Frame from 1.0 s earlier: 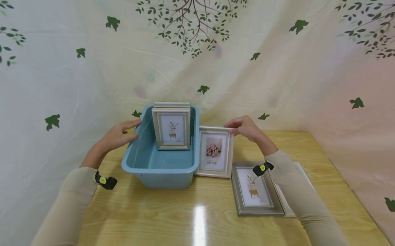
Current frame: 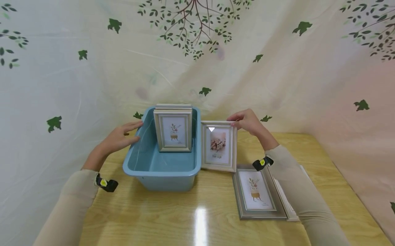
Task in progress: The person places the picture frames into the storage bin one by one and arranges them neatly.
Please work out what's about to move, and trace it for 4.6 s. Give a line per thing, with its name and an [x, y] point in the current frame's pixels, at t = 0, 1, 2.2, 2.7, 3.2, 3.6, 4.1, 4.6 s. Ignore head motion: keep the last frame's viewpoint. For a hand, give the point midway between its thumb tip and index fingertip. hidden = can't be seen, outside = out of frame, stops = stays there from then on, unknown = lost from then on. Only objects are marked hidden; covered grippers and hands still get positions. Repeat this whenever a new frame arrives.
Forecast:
cream picture frame with pink flower photo: [218, 146] [225, 127] [214, 99] [179, 108] [177, 125] [176, 130] [176, 134] [175, 136]
right hand: [231, 122] [244, 105] [236, 74] [202, 84] [194, 102] [191, 110] [189, 117] [187, 120]

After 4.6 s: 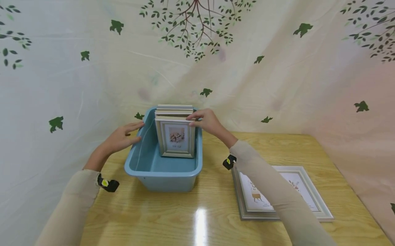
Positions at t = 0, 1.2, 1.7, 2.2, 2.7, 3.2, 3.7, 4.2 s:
right hand: [189, 121] [188, 120] [189, 119] [195, 119] [212, 129] [234, 148] [254, 163] [257, 170]

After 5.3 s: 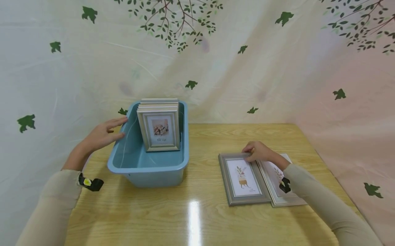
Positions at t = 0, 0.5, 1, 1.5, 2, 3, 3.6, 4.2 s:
gray metallic picture frame with vase print: [243, 178] [241, 173] [240, 167] [239, 165] [239, 163] [236, 149] [231, 139] [227, 132]
right hand: [244, 157] [243, 151] [243, 145] [243, 140] [245, 137] [247, 126] [243, 117] [242, 107]

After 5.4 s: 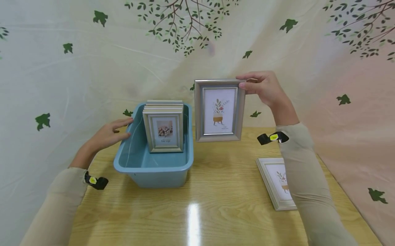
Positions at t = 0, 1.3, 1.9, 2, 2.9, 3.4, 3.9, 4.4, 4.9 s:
gray metallic picture frame with vase print: [219, 111] [167, 108] [161, 115] [162, 116] [165, 123] [165, 128] [167, 133] [166, 135] [166, 136]
right hand: [238, 82] [187, 79] [179, 88] [179, 89] [182, 101] [181, 109] [181, 115] [181, 118] [179, 120]

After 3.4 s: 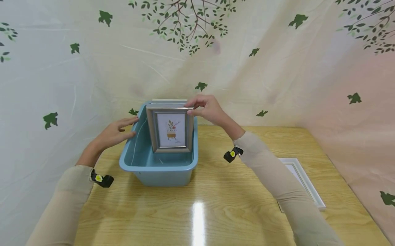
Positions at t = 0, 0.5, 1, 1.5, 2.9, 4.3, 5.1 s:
gray metallic picture frame with vase print: [171, 130] [172, 134] [172, 137] stops
right hand: [187, 109] [187, 116] [187, 119] stops

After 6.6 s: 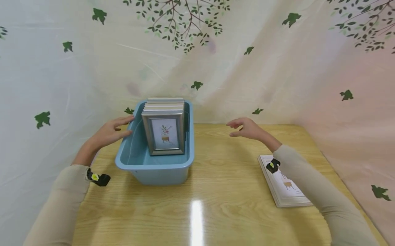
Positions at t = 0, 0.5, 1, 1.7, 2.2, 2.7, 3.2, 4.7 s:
white picture frame with vase print: [288, 180] [288, 180] [288, 180] [291, 181] [290, 181] [287, 179] [282, 177] [276, 167]
right hand: [229, 130] [258, 137] [274, 149] [281, 157] [283, 158] [280, 157] [277, 154] [281, 143]

